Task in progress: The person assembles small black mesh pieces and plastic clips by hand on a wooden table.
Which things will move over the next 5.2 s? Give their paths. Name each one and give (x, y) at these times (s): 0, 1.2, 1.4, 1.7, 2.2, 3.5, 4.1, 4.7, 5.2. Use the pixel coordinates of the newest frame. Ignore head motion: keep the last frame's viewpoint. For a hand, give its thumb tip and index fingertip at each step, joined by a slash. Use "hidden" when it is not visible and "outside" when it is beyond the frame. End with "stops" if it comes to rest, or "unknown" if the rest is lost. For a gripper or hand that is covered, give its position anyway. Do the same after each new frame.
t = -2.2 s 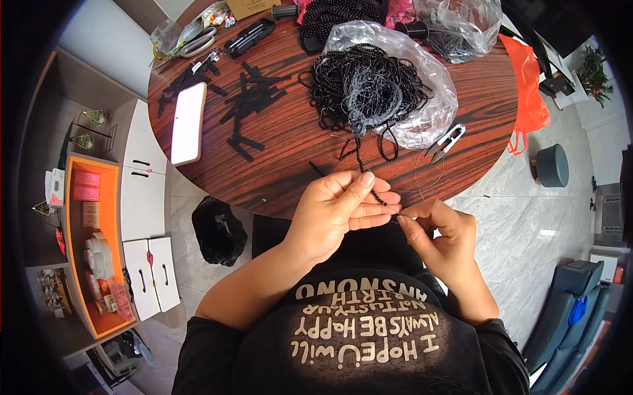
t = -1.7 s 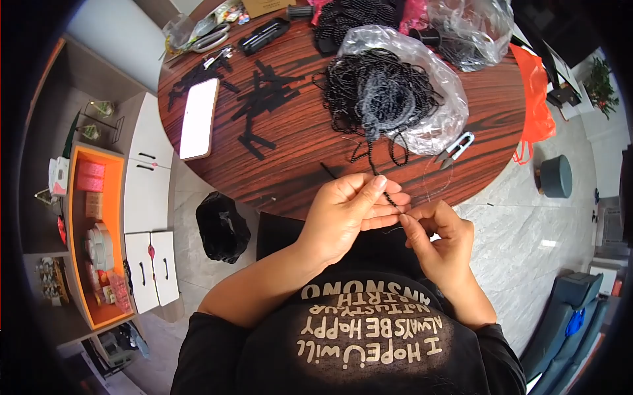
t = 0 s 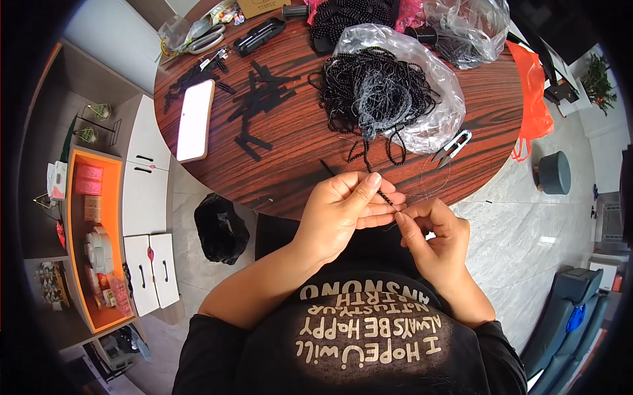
black bead strand: (368, 166) (409, 152) (387, 152) (384, 156) (374, 159) hidden (307, 252) (338, 243) (322, 240)
threaded needle: hidden (422, 185) (399, 186) (398, 192) (388, 194) hidden (315, 275) (345, 265) (332, 264)
left hand: (373, 175)/(390, 190) (410, 175)/(418, 176) (386, 173)/(395, 171) (385, 173)/(391, 168) (379, 178)/(384, 173) (149, 162)/(147, 144) (144, 227)/(140, 212) (150, 226)/(147, 211) (257, 259)/(264, 249)

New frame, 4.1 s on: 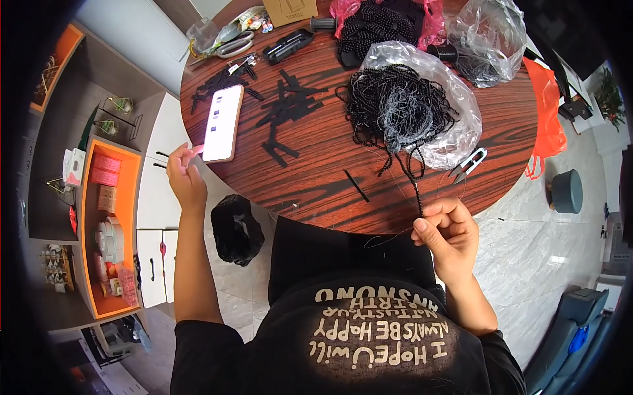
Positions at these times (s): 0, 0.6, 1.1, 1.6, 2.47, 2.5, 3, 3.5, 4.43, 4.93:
black bead strand: (415, 184) (439, 179) (425, 176) (398, 191) (458, 144) (465, 140) (474, 130) (474, 131) (480, 127) (478, 127)
threaded needle: (420, 207) (444, 201) (432, 201) (405, 222) (464, 175) (471, 170) (480, 162) (482, 164) (488, 159) (485, 160)
left hand: (189, 170)/(189, 151) (205, 163)/(209, 143) (357, 193)/(364, 184) (392, 211)/(409, 211) (456, 157)/(463, 154) (460, 155)/(466, 151) (475, 139)/(477, 139) (475, 141)/(476, 140) (483, 135)/(485, 136) (479, 137)/(481, 138)
right hand: (419, 224)/(428, 211) (443, 220)/(451, 207) (434, 222)/(442, 208) (407, 241)/(413, 228) (466, 192)/(469, 180) (469, 190)/(473, 177) (480, 181)/(488, 163) stops

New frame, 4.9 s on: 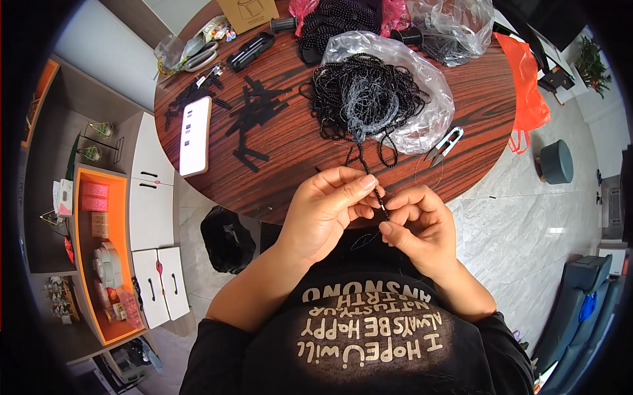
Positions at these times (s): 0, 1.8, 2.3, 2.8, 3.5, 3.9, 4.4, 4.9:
black bead strand: (365, 166) (362, 164) (363, 163) (368, 162) (368, 163) (371, 163) (342, 148) (318, 136)
threaded needle: (382, 205) (381, 203) (381, 202) (384, 202) (382, 204) (380, 186) (380, 214) (431, 213)
left hand: (361, 183)/(368, 182) (361, 178)/(370, 178) (362, 178)/(370, 177) (366, 177)/(374, 177) (367, 183)/(375, 181) (375, 188)/(382, 182) (318, 141)/(327, 145) (285, 138)/(283, 132)
right hand: (382, 232)/(388, 207) (383, 228)/(387, 193) (384, 228)/(385, 192) (387, 225)/(389, 187) (387, 227)/(387, 195) (384, 202)/(382, 197) (389, 227)/(391, 228) (434, 222)/(433, 216)

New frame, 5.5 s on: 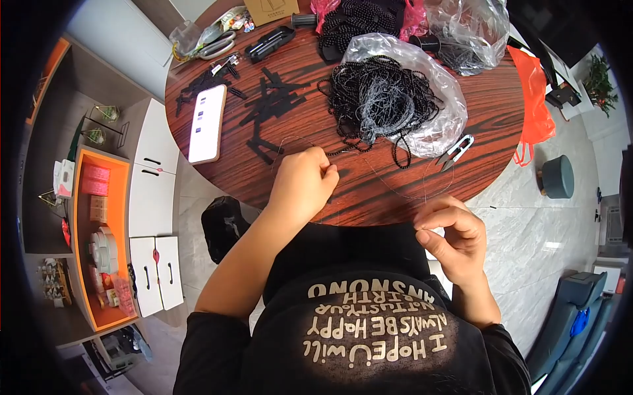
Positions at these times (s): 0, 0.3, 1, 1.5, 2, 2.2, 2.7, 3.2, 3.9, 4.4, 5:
threaded needle: hidden hidden (414, 222) (372, 212) (372, 213) (371, 212) (366, 207) (367, 209) hidden hidden hidden
black mesh strip: (343, 187) (344, 198) (348, 192) (371, 200) (375, 201) (374, 201) (371, 195) (371, 199) (313, 201) (302, 189) (360, 228)
left hand: (330, 171)/(323, 175) (342, 189)/(340, 176) (339, 189)/(337, 178) (348, 198)/(352, 192) (352, 203)/(354, 196) (351, 203)/(354, 196) (349, 211)/(351, 201) (353, 214)/(356, 204) (317, 184)/(328, 180) (297, 174)/(305, 165) (348, 211)/(353, 208)
right hand: (419, 235)/(423, 232) (407, 236)/(411, 229) (415, 228)/(414, 218) (385, 231)/(379, 215) (385, 229)/(377, 214) (385, 228)/(376, 213) (379, 225)/(371, 212) (392, 200)/(392, 201) (512, 159)/(513, 154) (537, 190)/(530, 188) (366, 242)/(368, 234)

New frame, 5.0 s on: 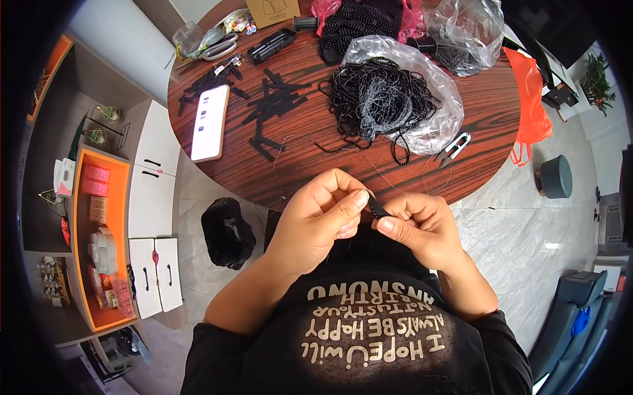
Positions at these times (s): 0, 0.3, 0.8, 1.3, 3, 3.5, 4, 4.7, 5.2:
black mesh strip: (378, 208) (386, 214) (387, 205) (391, 222) hidden (390, 219) (284, 149) (355, 176) (385, 181)
right hand: (379, 230)/(381, 221) (392, 220)/(397, 214) (392, 225)/(397, 220) (405, 208)/(400, 206) (400, 214)/(398, 204) (401, 197)/(404, 181) (567, 160)/(568, 156) (589, 183)/(584, 169) (538, 177)/(525, 165)

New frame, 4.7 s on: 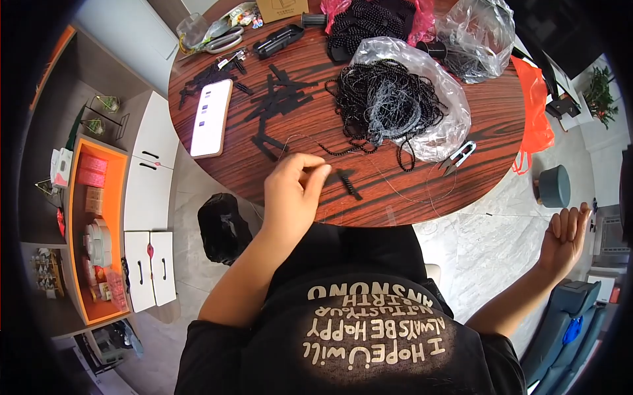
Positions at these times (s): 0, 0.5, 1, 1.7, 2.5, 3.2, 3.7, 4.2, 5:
black bead strand: (340, 154) (340, 154) (383, 175) (384, 164) (395, 167) (394, 171) (395, 172) (406, 173) (402, 168)
threaded needle: hidden hidden (391, 231) (408, 205) (412, 210) (407, 211) (408, 209) (413, 199) (413, 206)
black mesh strip: (348, 184) (378, 192) (378, 192) hidden hidden hidden hidden hidden hidden
left hand: (312, 166)/(314, 160) (312, 151)/(313, 150) (379, 214)/(391, 215) (381, 171)/(405, 183) (390, 176)/(413, 188) (392, 180)/(412, 194) (393, 182)/(412, 194) (404, 189)/(419, 196) (403, 188)/(406, 183)
right hand: (588, 215)/(585, 200) (537, 205)/(525, 191) (386, 251)/(389, 244) (424, 224)/(422, 220) (423, 231)/(420, 224) (419, 229)/(419, 230) (417, 225)/(418, 227) (414, 214)/(431, 196) (407, 224)/(421, 200)

